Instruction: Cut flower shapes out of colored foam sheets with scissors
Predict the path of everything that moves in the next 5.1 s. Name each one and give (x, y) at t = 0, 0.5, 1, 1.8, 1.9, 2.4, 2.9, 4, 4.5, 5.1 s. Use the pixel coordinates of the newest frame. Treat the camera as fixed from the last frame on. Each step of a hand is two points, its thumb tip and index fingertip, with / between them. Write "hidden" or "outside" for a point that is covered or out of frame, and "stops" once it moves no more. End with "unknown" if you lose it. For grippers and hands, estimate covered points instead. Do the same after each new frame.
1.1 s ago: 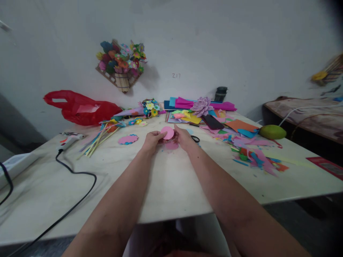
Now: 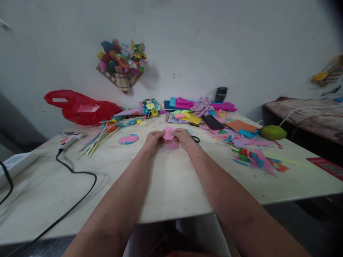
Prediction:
left hand: (167, 131)/(165, 136) (161, 126)/(164, 134) (168, 132)/(164, 137) stops
right hand: (167, 131)/(173, 135) (168, 131)/(173, 135) (167, 131)/(173, 135) (167, 131)/(173, 135) (167, 131)/(173, 135) (167, 130)/(172, 135) (173, 123)/(171, 133) (167, 132)/(172, 136) stops

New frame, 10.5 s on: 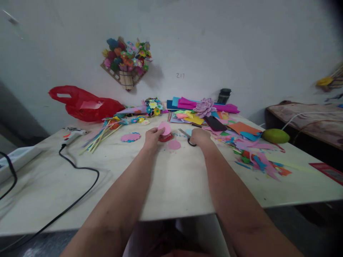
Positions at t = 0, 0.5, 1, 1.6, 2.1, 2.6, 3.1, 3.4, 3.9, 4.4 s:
round pink foam piece: (165, 129) (160, 126) stops
black-handled scissors: (188, 136) (185, 131) (172, 132) stops
left hand: (167, 127)/(163, 131) (162, 124)/(159, 128) (160, 122)/(157, 126) (161, 123)/(157, 127) (161, 123)/(158, 127) stops
right hand: (192, 140)/(192, 136) (183, 136)/(184, 133) (170, 131)/(172, 136) (167, 133)/(169, 138) (167, 134)/(168, 139) (167, 134)/(169, 140) (167, 135)/(169, 139) (167, 135)/(169, 139) (168, 136)/(170, 139) (169, 137)/(172, 140)

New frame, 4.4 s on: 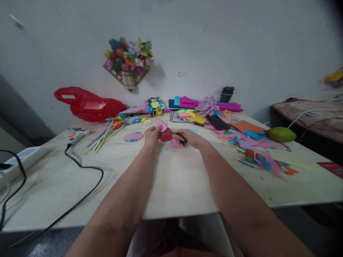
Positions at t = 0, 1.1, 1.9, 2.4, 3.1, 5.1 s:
right hand: (172, 137)/(175, 139) (172, 137)/(175, 139) (172, 136)/(174, 137) (172, 134)/(175, 137) (173, 133)/(175, 135) (168, 131)/(171, 133)

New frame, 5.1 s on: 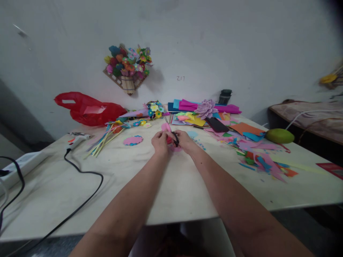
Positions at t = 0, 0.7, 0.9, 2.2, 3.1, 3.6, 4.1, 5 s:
black-handled scissors: (173, 133) (188, 125) (186, 125) (185, 126) (182, 129) (181, 134) stops
right hand: (167, 135)/(170, 136) (183, 124)/(185, 126) (180, 125)/(183, 126) (178, 130)/(181, 126) (176, 133)/(179, 131) (178, 137)/(182, 140) (178, 140)/(182, 143) (178, 140)/(182, 144)

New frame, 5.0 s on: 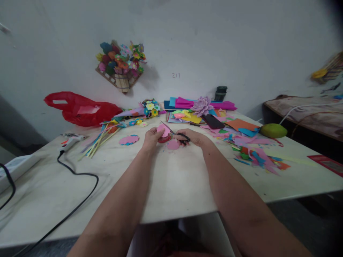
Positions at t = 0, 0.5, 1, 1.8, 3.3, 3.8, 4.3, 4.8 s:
right hand: (174, 138)/(178, 141) (174, 138)/(178, 141) (177, 138)/(178, 141) (175, 140)/(177, 142) (175, 140)/(174, 140) (172, 137)/(174, 138) (171, 134)/(174, 138) (169, 133)/(173, 137)

